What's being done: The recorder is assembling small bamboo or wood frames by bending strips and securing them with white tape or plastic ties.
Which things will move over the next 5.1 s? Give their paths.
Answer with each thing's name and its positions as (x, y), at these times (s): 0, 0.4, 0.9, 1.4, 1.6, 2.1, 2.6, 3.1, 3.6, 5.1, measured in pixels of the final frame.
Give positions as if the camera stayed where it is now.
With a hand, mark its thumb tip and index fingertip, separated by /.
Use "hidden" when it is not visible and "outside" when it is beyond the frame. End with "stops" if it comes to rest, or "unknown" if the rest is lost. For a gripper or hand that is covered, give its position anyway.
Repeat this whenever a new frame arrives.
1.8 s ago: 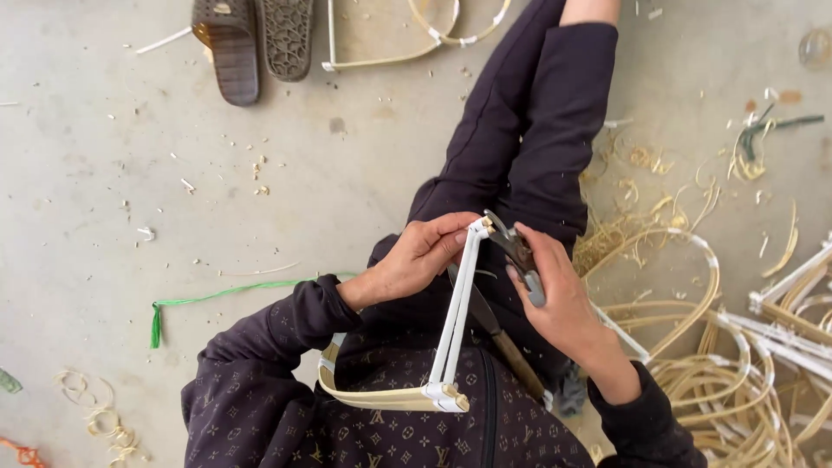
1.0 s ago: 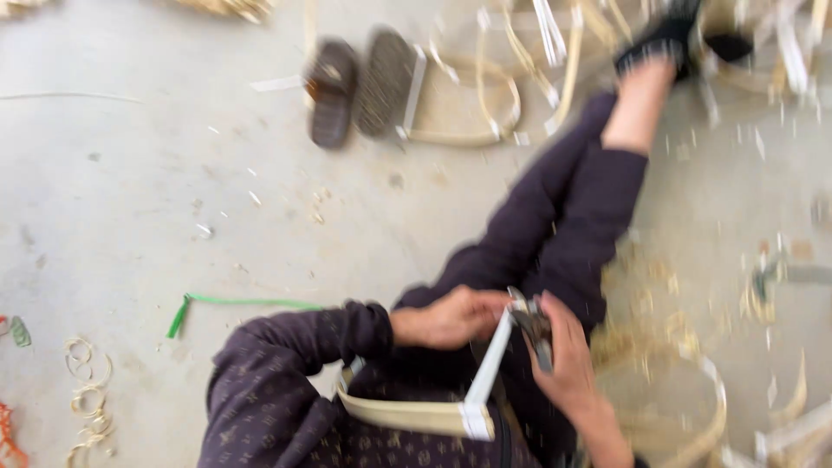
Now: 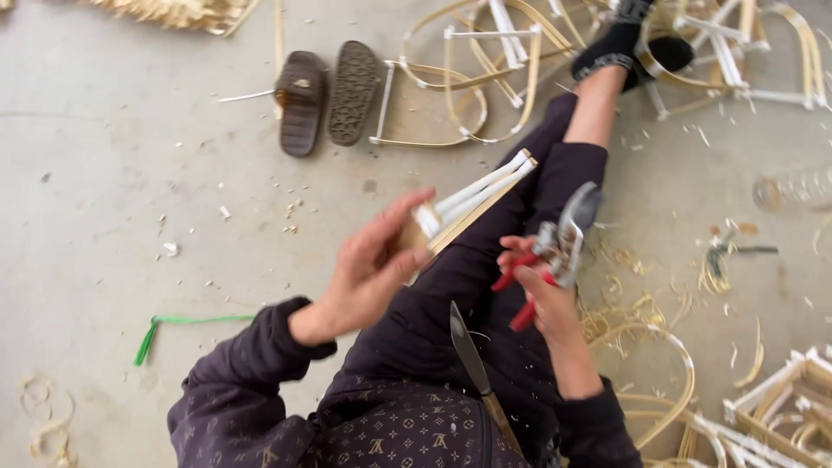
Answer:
D-shaped bamboo frame with white ties: (462, 214) (442, 306) (441, 385) (427, 384) (408, 321) (490, 231) (577, 263) (450, 238) (481, 276) (468, 315)
red-handled pruning shears: (553, 254) (522, 261) (543, 304) (530, 312) (584, 291) (514, 286) stops
wooden-handled knife: (481, 383) (481, 383) (481, 383) (481, 383) (481, 383) (481, 383) (481, 383) (481, 383) (500, 416) (529, 372)
left hand: (422, 247)/(421, 185) (438, 294)/(477, 287) (484, 290)/(506, 277) (480, 301)/(503, 292) (434, 239)/(449, 217) (404, 185)/(405, 146) (493, 335)/(509, 269) (460, 277)/(477, 263) (455, 287)/(475, 270) (428, 294)/(446, 295)
right hand: (519, 270)/(524, 248) (495, 271)/(491, 263) (510, 319)/(512, 303) (552, 319)/(562, 291) (549, 301)/(579, 273) (550, 297)/(544, 264) (572, 285)/(574, 263) (521, 334)/(524, 306) (455, 346)/(464, 316) (496, 293)/(489, 270)

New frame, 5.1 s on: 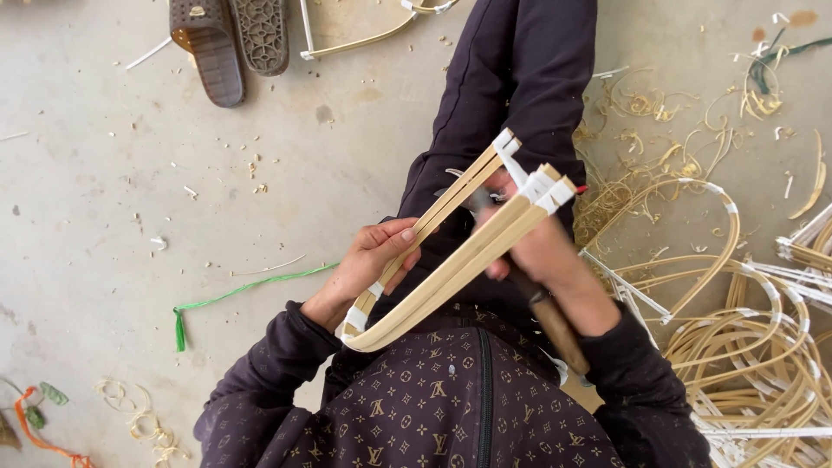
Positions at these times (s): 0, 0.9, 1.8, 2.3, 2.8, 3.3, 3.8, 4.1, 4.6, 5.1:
D-shaped bamboo frame with white ties: (462, 241) (449, 251) (447, 254) (443, 261) (479, 257) (493, 236) (483, 238) (464, 229) (440, 59) (512, 203)
wooden-handled knife: (533, 292) (545, 289) (529, 304) (545, 290) (515, 317) (520, 303) (540, 279) (549, 270) (502, 295) (570, 199)
left hand: (411, 230)/(434, 223) (410, 236)/(435, 235) (409, 236)/(432, 228) (407, 238)/(431, 237) (424, 230)/(447, 226) (427, 219)/(450, 216) (422, 223)/(445, 223) (414, 219)/(436, 220) (410, 152)/(400, 119) (421, 213)/(449, 210)
right hand: (484, 211)/(472, 185) (499, 199)/(491, 181) (488, 215)/(469, 193) (499, 210)/(485, 185) (456, 246)/(446, 216) (468, 234)/(455, 202) (485, 215)/(472, 185) (500, 204)/(489, 183) (465, 207)/(441, 184) (550, 152)/(560, 131)

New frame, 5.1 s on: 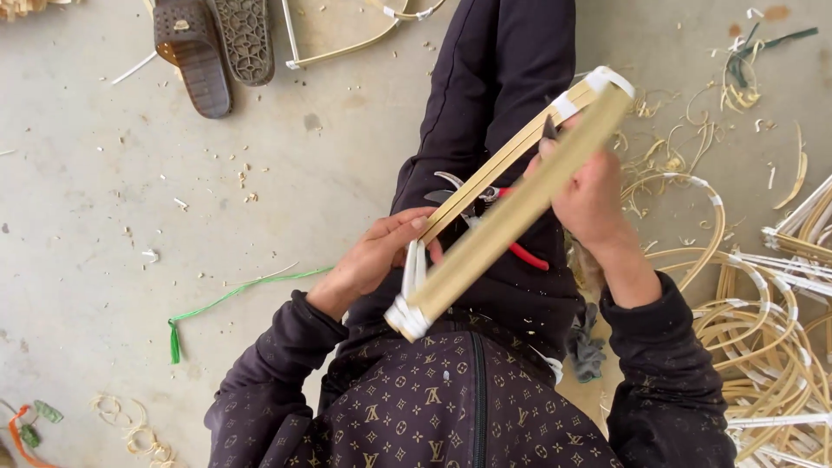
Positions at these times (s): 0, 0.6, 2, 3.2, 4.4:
D-shaped bamboo frame with white ties: (507, 202) (519, 197) (515, 198) (531, 194) (537, 208)
wooden-handled knife: (562, 195) (516, 320) (535, 307) (521, 306) (535, 286)
left hand: (416, 214)/(444, 210) (422, 201)/(448, 194) (414, 204)/(440, 204) (413, 196)/(439, 194) (411, 204)/(437, 205)
right hand: (541, 149)/(551, 127) (447, 255)/(438, 226) (478, 222)/(469, 195) (459, 241)/(445, 215) (482, 214)/(472, 186)

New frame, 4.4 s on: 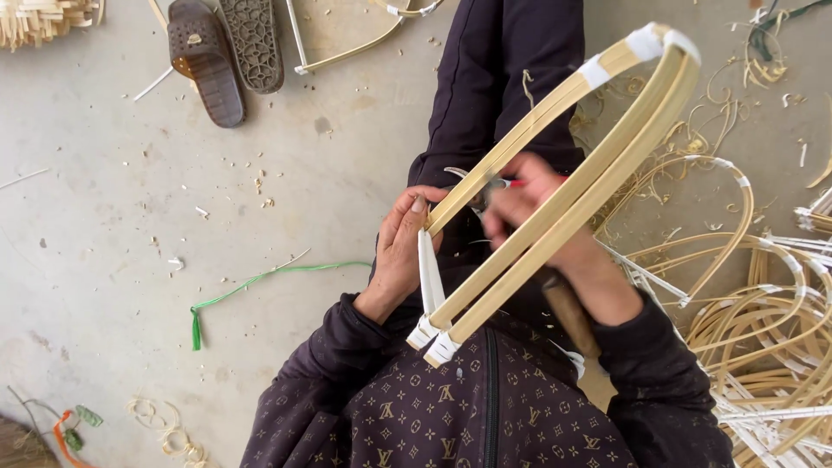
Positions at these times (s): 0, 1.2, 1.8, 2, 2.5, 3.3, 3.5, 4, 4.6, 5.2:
D-shaped bamboo frame with white ties: (546, 195) (531, 197) (516, 205) (523, 196) (507, 212) (508, 207) (523, 176) (535, 101) (401, 110) (489, 172)
wooden-handled knife: (546, 276) (532, 308) (556, 281) (569, 261) (565, 276) (588, 254) (579, 254) (545, 295) (512, 306) (507, 296)
left hand: (416, 198)/(443, 197) (409, 200)/(433, 198) (406, 201)/(431, 201) (407, 203)/(430, 203) (402, 206)/(425, 207) (402, 213)/(426, 214) (395, 224)/(436, 204) (471, 248)/(475, 223) (426, 214)/(428, 205) (463, 279)/(471, 267)
right hand: (487, 205)/(477, 177) (472, 220)/(458, 192) (491, 199)/(479, 178) (502, 186)/(490, 164) (518, 179)/(511, 158) (547, 154)/(537, 134) (537, 154)/(537, 144) (497, 199)/(480, 207) (482, 242)/(471, 228) (497, 143)/(498, 132)

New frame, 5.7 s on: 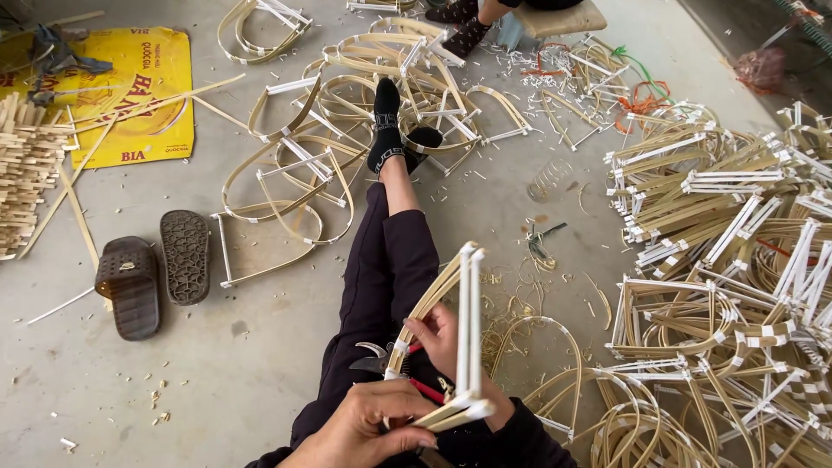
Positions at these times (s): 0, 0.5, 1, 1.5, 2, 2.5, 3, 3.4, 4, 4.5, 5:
D-shaped bamboo frame with white ties: (442, 338) (367, 237) (268, 180) (305, 135) stops
D-shaped bamboo frame with white ties: (536, 372) (536, 372) (536, 372) (558, 372) (480, 277) (452, 299) (527, 319) (527, 288) (480, 315) (520, 344) (452, 334)
dark green tie strip: (541, 237) (541, 237) (541, 237) (541, 237) (541, 237) (541, 237) (541, 237) (538, 270) (563, 338) stops
pile of curly bamboo shavings: (507, 319) (507, 319) (507, 319) (507, 319) (483, 328) (470, 350) (515, 378) (497, 405) (554, 393) (568, 368) (568, 368)
bunch of bamboo frames with white ties: (630, 423) (630, 423) (630, 423) (630, 423) (630, 423) (630, 423) (630, 423) (630, 423) (630, 423) (630, 423) (619, 454)
left hand: (431, 445)/(434, 428) (343, 302)/(344, 282) (292, 271)/(287, 251) (356, 353)/(361, 329) (391, 392)/(383, 361) (390, 387)/(380, 357) (392, 382)/(385, 357) (385, 384)/(378, 365) (378, 388)/(374, 367) (423, 383)/(427, 354) (404, 378)/(415, 369)
right hand: (408, 323)/(411, 319) (464, 350)/(460, 339) (481, 394)/(490, 387) (524, 396)/(531, 386) (491, 298)/(484, 295) (471, 320)/(469, 320) (554, 353)/(552, 353) (547, 313)/(546, 317) (483, 337)/(480, 342) (471, 408)/(470, 401) (562, 455)/(615, 448)

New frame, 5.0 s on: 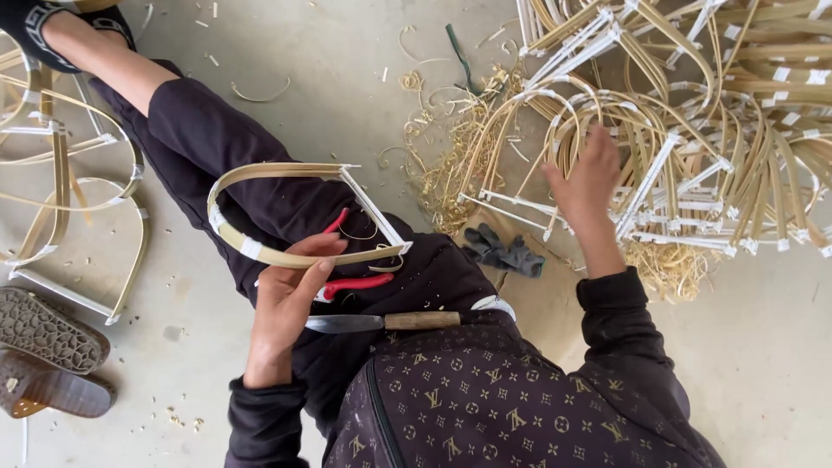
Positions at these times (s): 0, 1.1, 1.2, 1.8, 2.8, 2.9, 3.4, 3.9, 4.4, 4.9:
D-shaped bamboo frame with white ties: (306, 214) (301, 209) (300, 216) (301, 208) (284, 190) (282, 180) (280, 187) (270, 175) (308, 254) (311, 243)
dark green tie strip: (462, 62) (462, 62) (462, 62) (413, 157) hidden hidden hidden hidden hidden hidden
pile of curly bamboo shavings: (455, 149) (455, 149) (455, 149) (455, 204) (635, 280) (634, 280) hidden hidden hidden hidden
bunch of bamboo frames with white ties: (585, 156) (606, 168) stops
left hand: (324, 262)/(331, 240) (305, 286)/(295, 265) (305, 290)/(295, 269) (308, 281)/(299, 262) (305, 268)/(291, 247) (304, 260)/(289, 240) (297, 255)/(283, 235) (286, 248)/(270, 229) (227, 302)/(200, 305) (248, 289)/(237, 292)
right hand: (538, 169)/(587, 127) (471, 100)/(490, 58) (482, 97)/(508, 61) (428, 228)/(415, 196) (573, 268)/(579, 255) (501, 194)/(505, 173) (448, 180)/(438, 173) (543, 187)/(542, 181) (411, 143)/(397, 136) (299, 205)/(291, 199)

